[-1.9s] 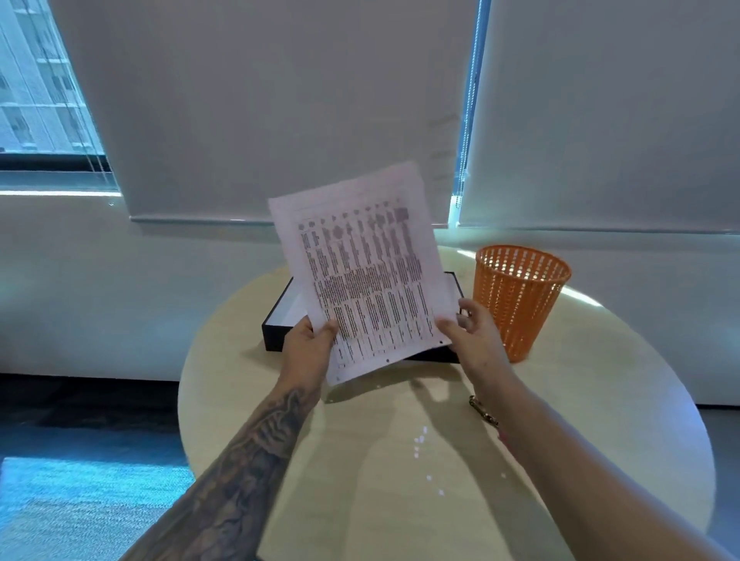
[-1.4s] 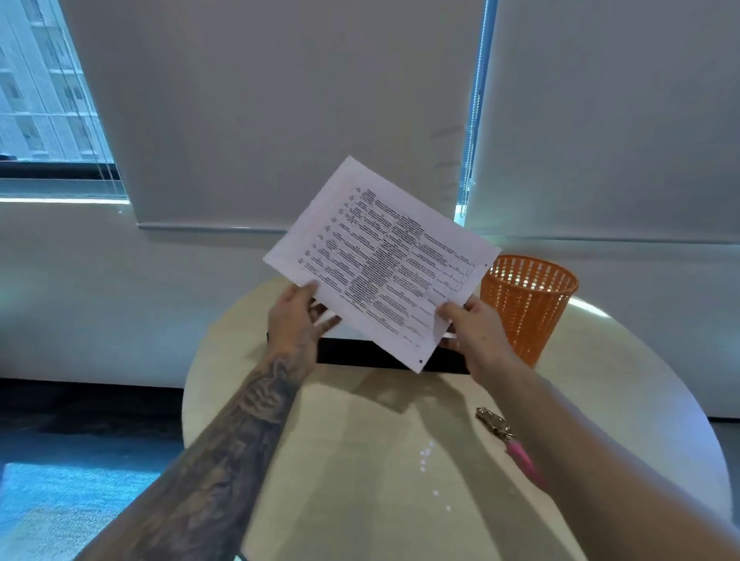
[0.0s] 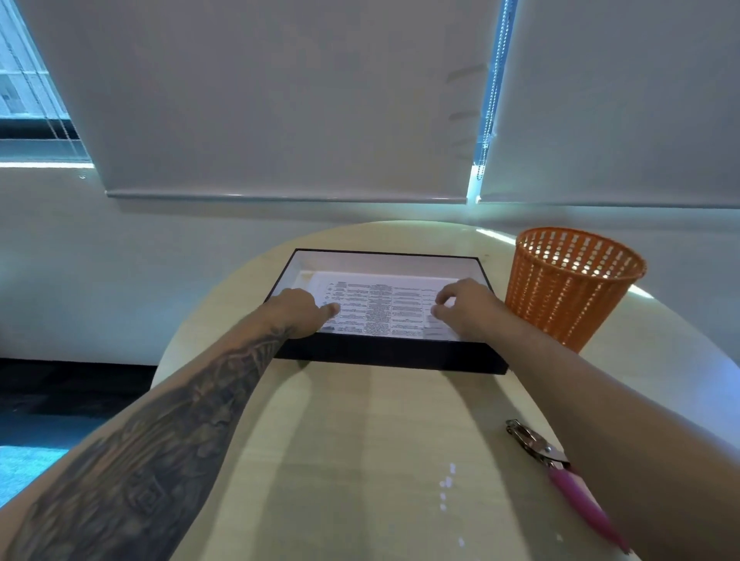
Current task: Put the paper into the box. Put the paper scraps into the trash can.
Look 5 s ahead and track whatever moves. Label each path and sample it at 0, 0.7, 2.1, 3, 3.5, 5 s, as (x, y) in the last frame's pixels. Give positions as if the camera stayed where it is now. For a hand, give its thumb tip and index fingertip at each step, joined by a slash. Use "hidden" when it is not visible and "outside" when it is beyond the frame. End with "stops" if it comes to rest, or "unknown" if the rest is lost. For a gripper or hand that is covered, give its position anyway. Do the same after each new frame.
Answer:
left hand: (335, 301)/(300, 321) (420, 452)/(427, 436) (422, 501)/(444, 496) (413, 493)/(438, 480) (452, 520)/(447, 487) (416, 489)/(440, 491)
right hand: (433, 304)/(436, 302) (481, 488)/(450, 478) (568, 528)/(532, 534) (469, 499)/(459, 486) (483, 505)/(457, 495) (449, 503)/(455, 503)

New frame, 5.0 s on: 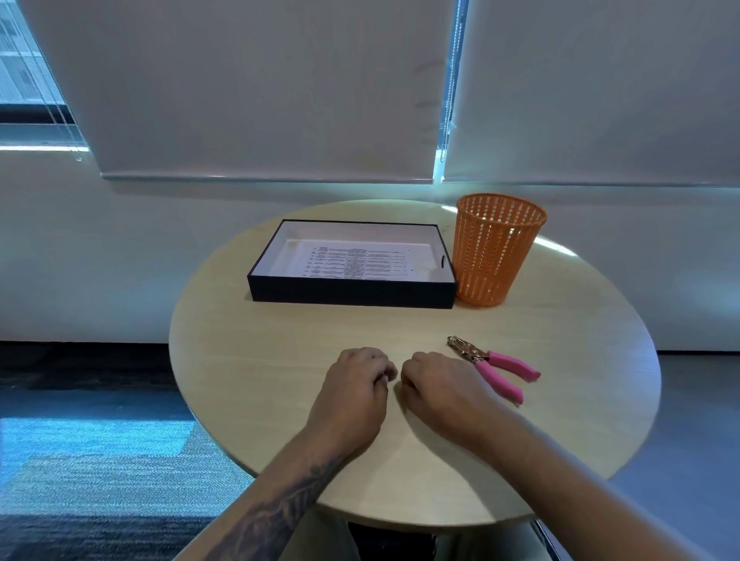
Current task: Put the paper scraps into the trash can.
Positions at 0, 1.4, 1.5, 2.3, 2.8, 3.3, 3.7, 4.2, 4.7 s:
left hand: (379, 375)/(396, 377) (477, 210)/(482, 209) (478, 211)/(482, 208) (477, 213)/(480, 208) (418, 282)/(421, 276) (386, 351)/(396, 346) stops
right hand: (400, 378)/(406, 383) (497, 204)/(496, 210) (497, 204)/(497, 211) (497, 212)/(494, 211) (447, 282)/(438, 275) (421, 387)/(399, 390) (429, 384)/(411, 385) (408, 388)/(400, 384) (411, 384)/(413, 392)

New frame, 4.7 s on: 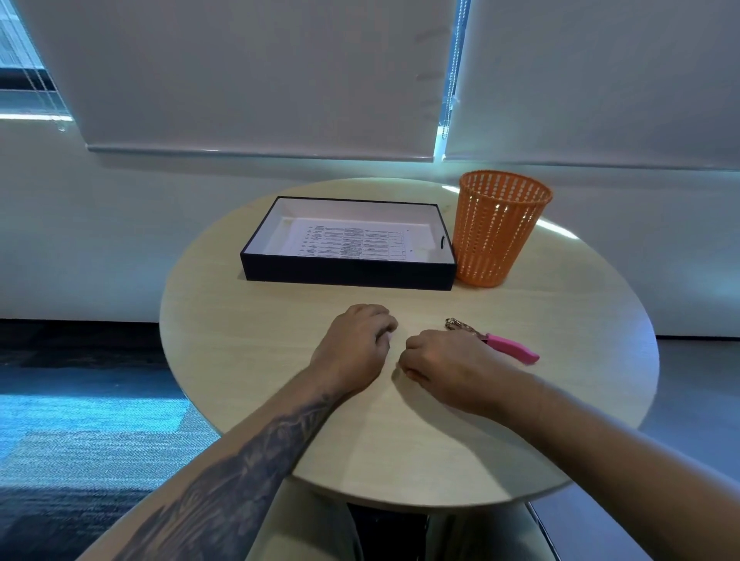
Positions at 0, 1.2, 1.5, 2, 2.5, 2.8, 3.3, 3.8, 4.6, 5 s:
small white paper scraps: hidden (411, 370) (411, 370) (411, 370) (411, 370) (411, 370) (411, 370) (418, 355) (428, 330) (459, 274)
left hand: (383, 332)/(393, 328) (478, 195)/(487, 186) (478, 194)/(487, 189) (479, 191)/(487, 187) (477, 193)/(488, 181) (443, 220)/(447, 212) (391, 328)/(394, 325) (390, 331)/(393, 323) (390, 330)/(394, 322) (421, 272)/(427, 263)
right hand: (408, 365)/(410, 373) (509, 168)/(510, 177) (502, 182)/(501, 188) (500, 194)/(499, 195) (502, 186)/(496, 182) (475, 203)/(464, 193) (413, 355)/(400, 349) (431, 378)/(403, 371) (425, 336)/(425, 333) (460, 270)/(458, 277)

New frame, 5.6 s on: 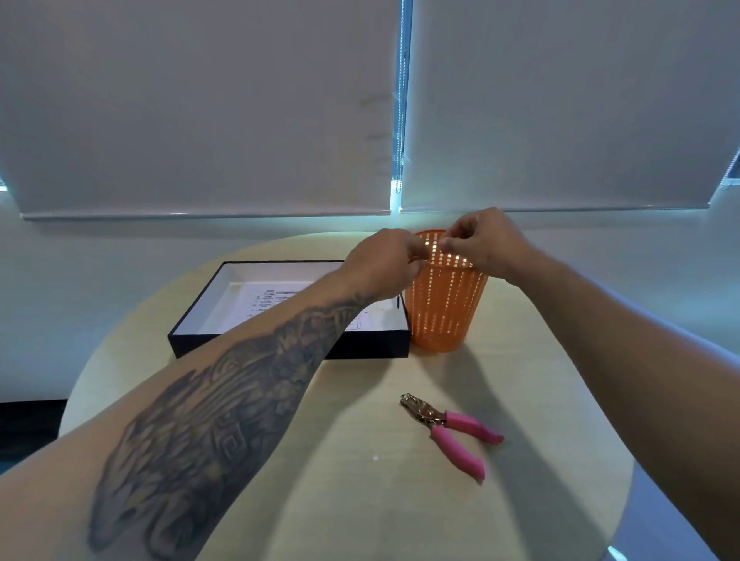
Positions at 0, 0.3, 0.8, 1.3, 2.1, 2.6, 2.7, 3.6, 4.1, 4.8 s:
left hand: (423, 258)/(429, 253) (419, 258)/(429, 257) (421, 260)/(427, 252) (421, 261)/(427, 252) (374, 350)/(378, 339) (358, 413)/(358, 390) (358, 412)/(358, 389) (357, 383)/(365, 370) (417, 258)/(422, 244) (435, 262)/(434, 263)
right hand: (440, 239)/(443, 244) (445, 245)/(445, 248) (450, 257)/(444, 254) (447, 258)/(448, 257) (407, 358)/(396, 349) (392, 455)/(368, 451) (391, 459)/(365, 455) (404, 385)/(404, 373) (450, 261)/(451, 261) (455, 258)/(455, 255)

